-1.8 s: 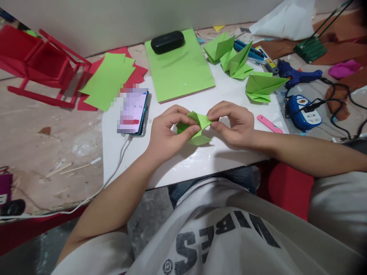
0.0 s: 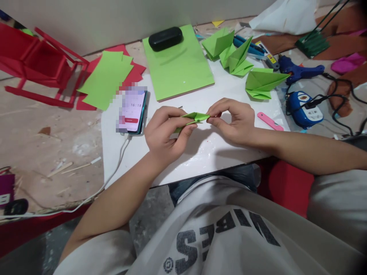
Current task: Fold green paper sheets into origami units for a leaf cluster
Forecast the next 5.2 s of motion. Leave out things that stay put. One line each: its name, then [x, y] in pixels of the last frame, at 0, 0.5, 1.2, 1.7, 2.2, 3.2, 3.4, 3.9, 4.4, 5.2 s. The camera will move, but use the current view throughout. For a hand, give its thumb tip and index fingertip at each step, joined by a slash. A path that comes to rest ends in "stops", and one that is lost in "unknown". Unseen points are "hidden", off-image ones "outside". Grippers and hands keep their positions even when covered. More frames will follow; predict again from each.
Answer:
folded green origami unit: [193, 121] [194, 124] [193, 124] [193, 124] [193, 124] [194, 127] [196, 125] [201, 137] [198, 131] [204, 110]
left hand: [197, 125]/[194, 122] [204, 134]/[195, 122] [204, 135]/[196, 121] [205, 138]/[195, 124] [205, 137]/[196, 128] [208, 132]/[198, 130] [206, 130]/[197, 129] [212, 137]/[201, 135] [189, 123]/[194, 114] [193, 123]/[188, 113]
right hand: [205, 120]/[207, 119] [208, 117]/[208, 118] [205, 120]/[206, 121] [208, 120]/[206, 124] [207, 123]/[204, 124] [205, 128]/[204, 127] [207, 127]/[209, 128] [208, 132]/[217, 138] [212, 121]/[219, 128] [237, 98]/[215, 99]

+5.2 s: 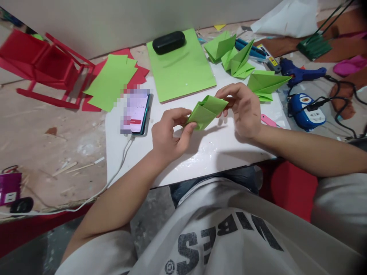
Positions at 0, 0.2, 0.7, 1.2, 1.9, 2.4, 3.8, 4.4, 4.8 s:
folded green origami unit: [206, 112] [209, 114] [212, 116] [205, 123] [203, 124] [198, 125] [197, 124] stops
left hand: [195, 125]/[190, 115] [195, 127]/[195, 117] [194, 129]/[204, 129] [202, 130]/[199, 126] [203, 129]/[199, 122] [197, 126]/[196, 119] [204, 134]/[195, 124] [198, 126]/[198, 128] [199, 126]/[198, 127]
right hand: [239, 100]/[217, 101] [209, 125]/[211, 105] [209, 127]/[214, 103] [214, 128]/[222, 108] [217, 118]/[218, 108] [211, 125]/[211, 116] [209, 118]/[208, 118] [206, 122]/[206, 122] [207, 120]/[207, 112]

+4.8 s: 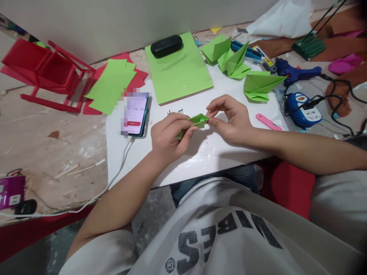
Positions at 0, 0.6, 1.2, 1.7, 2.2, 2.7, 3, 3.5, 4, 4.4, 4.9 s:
folded green origami unit: [196, 122] [195, 130] [196, 136] [198, 123] [197, 118] [191, 110] [191, 105] [202, 106] [233, 69] stops
left hand: [196, 127]/[195, 128] [200, 125]/[194, 129] [204, 129]/[196, 126] [195, 115]/[185, 122] [196, 115]/[186, 121] [191, 109]/[183, 118] [188, 108]/[181, 118] [187, 108]/[184, 110] [181, 108]/[181, 108] [184, 116]/[183, 112] [171, 105]/[174, 101]
right hand: [204, 121]/[204, 113] [204, 124]/[212, 129] [207, 125]/[225, 132] [214, 114]/[226, 125] [213, 109]/[226, 120] [208, 107]/[220, 121] [210, 104]/[222, 120] [207, 102]/[215, 113] [205, 102]/[208, 102] [203, 120]/[198, 117] [191, 110]/[192, 108]

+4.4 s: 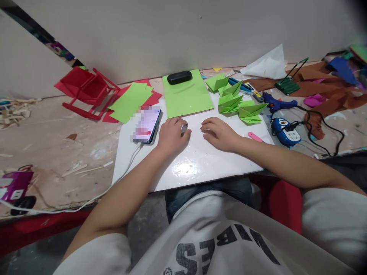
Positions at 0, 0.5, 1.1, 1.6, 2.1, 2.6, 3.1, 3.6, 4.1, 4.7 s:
left hand: [188, 129]/[187, 126] [178, 120]/[180, 117] [177, 120]/[179, 119] [176, 120]/[178, 121] [182, 122]/[185, 125] [181, 121]/[183, 124] [177, 120]/[179, 121] [176, 120]/[177, 122] [173, 120]/[176, 119] [171, 122]/[175, 118]
right hand: [204, 134]/[200, 131] [194, 125]/[195, 123] [194, 116]/[192, 110] [194, 100]/[189, 97] [190, 91]/[190, 86] [183, 112]/[179, 104] [192, 111]/[190, 107] [189, 109]/[187, 109] [189, 114]/[186, 113] [185, 113]/[186, 112]

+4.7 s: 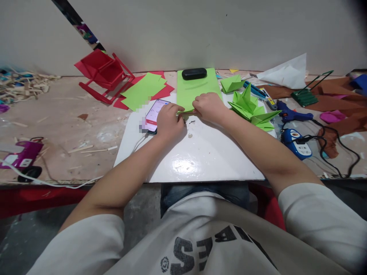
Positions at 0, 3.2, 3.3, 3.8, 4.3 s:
green paper sheet: [197, 88] [214, 148] [214, 148] [214, 148] [210, 148]
right hand: [194, 110]/[195, 109] [176, 15]/[184, 43] [197, 95]/[210, 95] [232, 162]/[240, 145] [224, 157]/[241, 146]

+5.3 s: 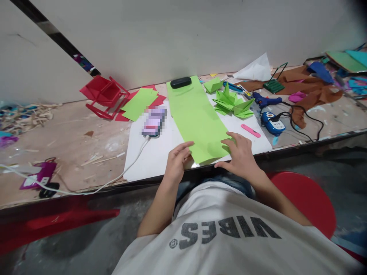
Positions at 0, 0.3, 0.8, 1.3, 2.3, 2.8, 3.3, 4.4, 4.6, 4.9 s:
green paper sheet: [204, 134] [204, 145] [220, 152] [215, 151] [208, 143] [193, 139] [191, 145] [199, 146] [200, 145] [198, 143]
left hand: [190, 146]/[188, 141] [207, 180]/[202, 157] [172, 165]/[175, 164] [180, 175]/[184, 172] [178, 171]/[184, 170] [175, 164]/[184, 161] [201, 134]/[200, 122] [202, 135]/[204, 130] [201, 137]/[204, 132] [200, 139]/[203, 133]
right hand: [215, 157]/[221, 142] [228, 157]/[222, 158] [238, 149]/[236, 145] [236, 146]/[234, 141] [230, 128]/[226, 127] [212, 142]/[209, 146] [208, 152]/[214, 157] [209, 138]/[209, 134] stops

